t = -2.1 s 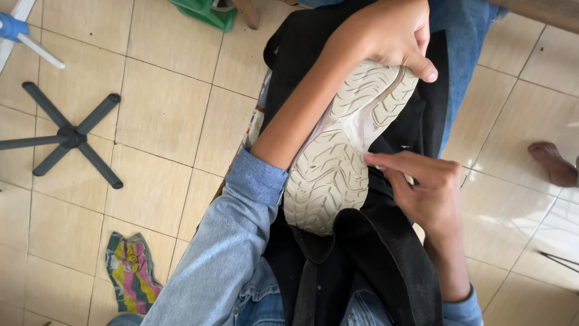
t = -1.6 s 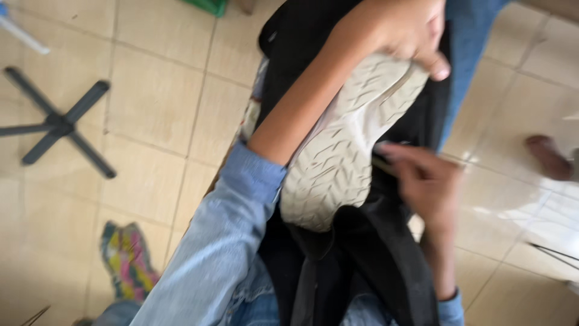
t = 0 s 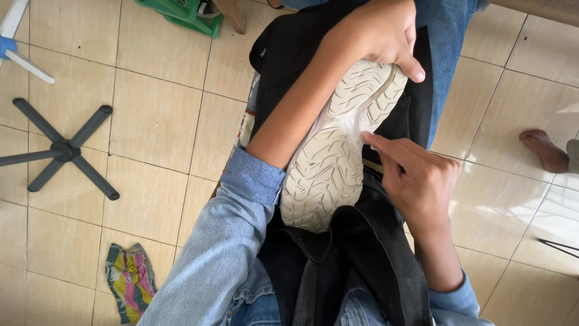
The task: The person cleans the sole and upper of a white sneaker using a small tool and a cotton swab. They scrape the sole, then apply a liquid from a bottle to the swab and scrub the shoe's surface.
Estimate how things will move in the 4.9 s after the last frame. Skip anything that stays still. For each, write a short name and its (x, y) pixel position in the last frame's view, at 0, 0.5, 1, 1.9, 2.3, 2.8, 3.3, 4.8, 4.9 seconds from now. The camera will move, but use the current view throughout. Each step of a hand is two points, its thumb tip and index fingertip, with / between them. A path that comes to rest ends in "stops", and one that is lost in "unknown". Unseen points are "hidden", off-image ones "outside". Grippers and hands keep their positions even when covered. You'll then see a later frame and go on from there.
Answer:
small white cotton wad: (362, 136) (362, 134) (365, 131) (369, 122) (355, 144) (363, 148) (355, 133) (345, 128) (350, 127)
left hand: (419, 85)/(402, 70) (422, 77)/(406, 65) (418, 77)/(402, 67) (420, 75)/(403, 63) (422, 80)/(405, 64) (431, 89)/(413, 68) (428, 95)/(415, 70) (429, 101)/(425, 59) (429, 104)/(425, 55)
right hand: (393, 141)/(367, 137) (386, 140)/(367, 135) (379, 131)/(372, 132) (392, 128)/(374, 121) (373, 150)/(361, 146) (384, 150)/(368, 149) (374, 135)/(357, 131) (371, 111)/(349, 129) (378, 107)/(357, 127)

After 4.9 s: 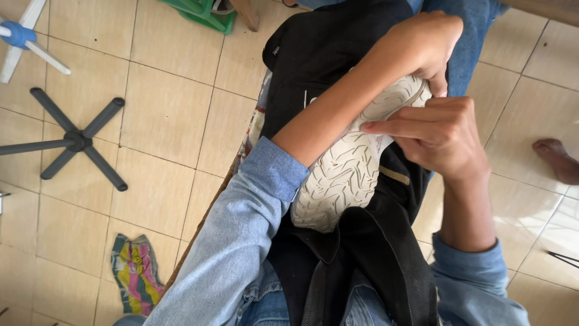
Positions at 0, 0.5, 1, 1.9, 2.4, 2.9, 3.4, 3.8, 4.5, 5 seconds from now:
white sneaker: (355, 151) (357, 152) (371, 159) (357, 155) (347, 149) (362, 148) (359, 146) (361, 145) (357, 144) (354, 144)
small white cotton wad: (361, 128) (362, 130) (412, 125) (375, 127) (373, 124) (450, 102) (453, 98) (450, 97) (448, 93) (449, 87)
thin metal pick tool: hidden hidden hidden hidden hidden (462, 109) (457, 102) (458, 97) (453, 104) (464, 118)
left hand: (441, 108)/(440, 58) (448, 105)/(444, 61) (436, 120)/(442, 92) (445, 112)/(438, 61) (438, 94)/(429, 78) (502, 67)/(472, 99) (465, 100)/(452, 92) (464, 93)/(460, 90) (446, 100)/(459, 94) (449, 87)/(454, 83)
right hand: (390, 108)/(367, 128) (387, 114)/(369, 129) (446, 121)/(419, 122) (393, 124)/(380, 127) (396, 127)/(379, 125) (453, 107)/(451, 102) (444, 106)/(446, 97) (444, 105)/(449, 97) (425, 106)/(449, 99) (457, 97)/(456, 96)

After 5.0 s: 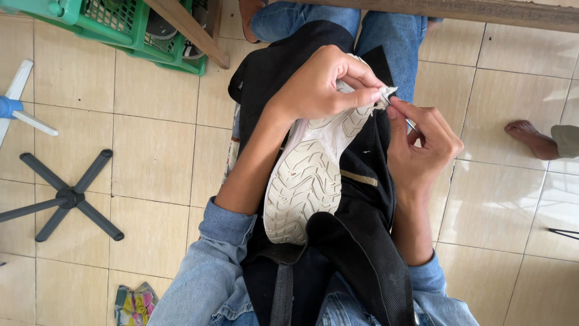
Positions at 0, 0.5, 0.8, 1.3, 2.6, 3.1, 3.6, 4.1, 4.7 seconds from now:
white sneaker: (315, 158) (312, 158) (312, 155) (313, 156) (287, 170) (288, 165) (273, 164) (265, 165) (231, 183)
small white cotton wad: (385, 96) (374, 111) (373, 111) (332, 157) (290, 183) (285, 170) (271, 166) (265, 151) (252, 195)
thin metal pick tool: (405, 120) (386, 114) hidden hidden hidden hidden hidden hidden hidden
left hand: (382, 97)/(387, 92) (383, 117)/(380, 108) (371, 123)/(369, 110) (403, 41)/(370, 51) (340, 108)/(312, 87) (336, 95)/(309, 74) (311, 92)/(281, 78) (297, 90)/(268, 85) (215, 51)/(189, 129)
right hand: (395, 103)/(394, 102) (362, 111)/(387, 104) (372, 106)/(377, 112) (335, 160)/(334, 152) (306, 177)/(294, 181) (295, 162)/(288, 167) (291, 163)/(275, 168) (296, 150)/(268, 152) (289, 196)/(258, 194)

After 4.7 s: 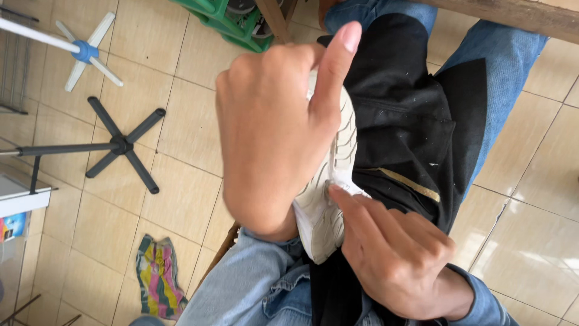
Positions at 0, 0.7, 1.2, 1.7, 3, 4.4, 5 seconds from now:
white sneaker: (327, 172) (326, 251) (328, 185) (333, 182) (337, 187) (381, 163) (395, 181)
small white cotton wad: (329, 188) hidden hidden (370, 138) (383, 145) (523, 112) (492, 141)
thin metal pick tool: hidden hidden hidden hidden hidden (538, 121) (506, 144)
left hand: (355, 36)/(297, 110) (355, 59)/(339, 129) (355, 59)/(297, 135) (429, 63)/(344, 88) (425, 74)/(430, 106) (546, 84)/(555, 78) (498, 165)/(507, 126)
right hand: (369, 198)/(335, 189) (364, 181)/(365, 197) (382, 166)/(346, 153) (427, 142)/(379, 139) (423, 141)/(395, 147) (522, 125)/(524, 123) (487, 149)/(507, 126)

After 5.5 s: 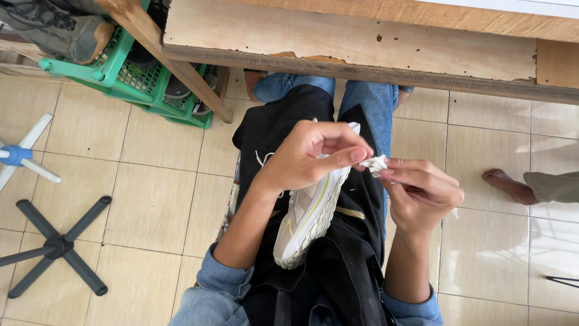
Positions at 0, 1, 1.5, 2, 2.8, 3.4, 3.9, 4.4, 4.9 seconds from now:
small white cotton wad: (375, 165) (374, 159) (371, 156) (365, 160) (365, 172) (368, 175) (365, 170) (371, 158) (367, 153)
thin metal pick tool: (388, 159) (391, 152) (394, 149) (385, 161) (407, 172) (424, 180) (419, 176) (422, 171) (390, 180)
left hand: (366, 157)/(371, 155) (367, 164)/(368, 156) (361, 165)/(359, 154) (365, 160)/(369, 144) (363, 174)/(363, 173) (363, 172)/(368, 165) (361, 171)/(371, 152) (366, 161)/(368, 154) (359, 165)/(364, 150)
right hand: (369, 167)/(381, 173) (380, 159)/(377, 160) (382, 154)/(377, 157) (356, 162)/(368, 154) (381, 166)/(386, 146) (365, 173)/(371, 164) (364, 171)/(370, 161) (368, 168)/(389, 150) (380, 157)/(371, 164)

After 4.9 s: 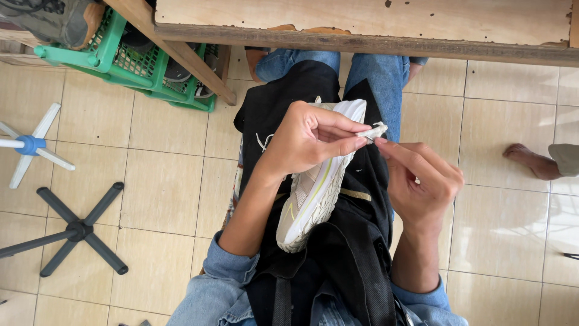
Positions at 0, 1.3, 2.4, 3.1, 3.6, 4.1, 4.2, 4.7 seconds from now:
white sneaker: (317, 184) (333, 179) (307, 184) (310, 180) (300, 176) stops
small white cotton wad: (373, 132) hidden (313, 163) (325, 165) (308, 147) (308, 166) (304, 157) (293, 154)
left hand: (364, 145)/(370, 129) (417, 151)/(418, 143) (359, 124)/(350, 116) (365, 120)/(354, 115) (353, 115)/(340, 111) (345, 117)/(331, 106) (342, 116)/(330, 104) (334, 115)/(323, 106)
right hand: (387, 136)/(378, 144) (418, 140)/(415, 146) (331, 161)/(315, 164) (336, 163)/(327, 165) (327, 150)/(310, 146) (319, 167)/(308, 165) (317, 158)/(305, 155) (305, 154)/(296, 152)

